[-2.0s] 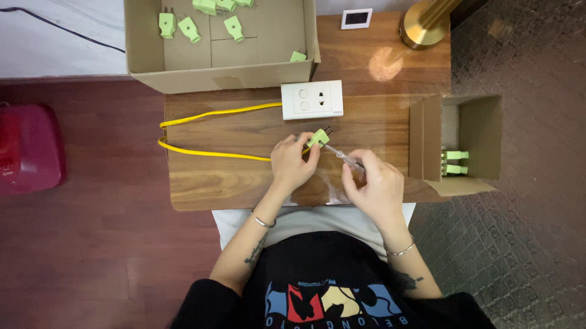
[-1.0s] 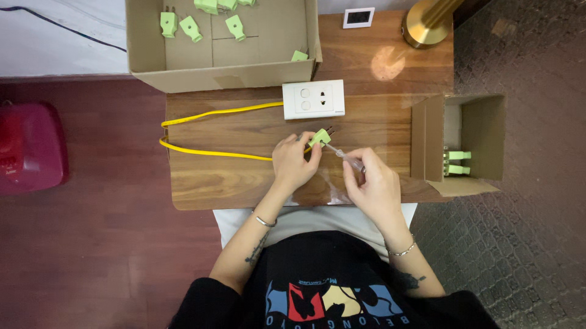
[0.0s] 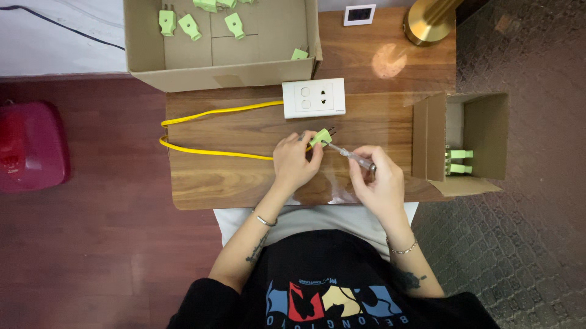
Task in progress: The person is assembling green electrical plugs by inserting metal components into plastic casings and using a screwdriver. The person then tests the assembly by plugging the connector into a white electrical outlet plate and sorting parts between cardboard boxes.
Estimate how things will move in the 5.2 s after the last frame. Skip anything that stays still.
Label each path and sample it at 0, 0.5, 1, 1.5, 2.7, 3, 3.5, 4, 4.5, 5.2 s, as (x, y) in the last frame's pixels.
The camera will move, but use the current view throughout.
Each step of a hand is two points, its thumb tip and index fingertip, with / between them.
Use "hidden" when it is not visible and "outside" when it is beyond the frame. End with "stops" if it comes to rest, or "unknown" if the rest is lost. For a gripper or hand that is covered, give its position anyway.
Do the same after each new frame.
clear-handled screwdriver: (350, 155) (350, 156) (346, 156) (349, 157) (345, 158) (343, 158) (351, 155) (374, 122) (374, 108) (373, 109)
right hand: (352, 161)/(355, 154) (352, 165)/(355, 159) (347, 161)/(356, 161) (351, 165)/(359, 163) (344, 163)/(351, 161) (340, 162)/(350, 164) (353, 158)/(357, 157) (379, 128)/(386, 129) (371, 120)/(381, 122) (373, 121)/(379, 118)

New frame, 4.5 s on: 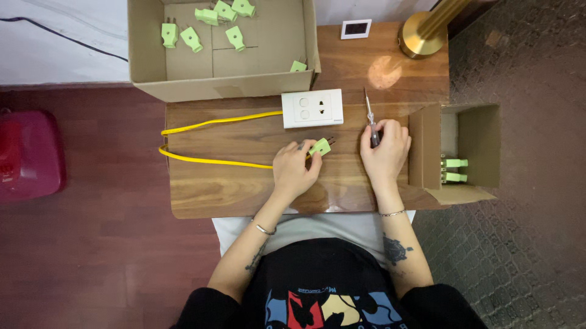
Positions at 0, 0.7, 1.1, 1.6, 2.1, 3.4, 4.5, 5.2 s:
green electrical plug: (320, 147) (321, 148) (320, 147) (321, 137) (322, 131) (332, 100) (324, 101) (324, 102)
yellow cable: (215, 162) (216, 161) (216, 162) (216, 158) (226, 148) (234, 119) stops
left hand: (316, 155)/(315, 147) (317, 156)/(316, 147) (316, 156)/(315, 146) (316, 155)/(309, 150) (314, 149)/(309, 139) (307, 120)/(297, 98) (307, 121)/(304, 100) (308, 117)/(304, 102)
right hand: (368, 130)/(378, 132) (370, 131)/(375, 128) (352, 149)/(348, 147) (323, 150)/(316, 146) (325, 133)/(320, 125) (320, 106)/(325, 94) (313, 107)/(321, 94) (313, 108)/(321, 93)

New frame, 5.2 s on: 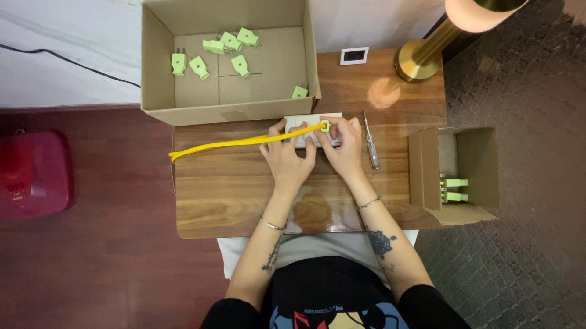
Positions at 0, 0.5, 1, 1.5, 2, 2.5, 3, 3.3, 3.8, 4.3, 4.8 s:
left hand: (310, 140)/(306, 127) (311, 141)/(306, 128) (309, 139)/(304, 129) (305, 135)/(304, 128) (307, 135)/(304, 126) (307, 135)/(304, 125) (307, 136)/(305, 126) (302, 136)/(304, 128) stops

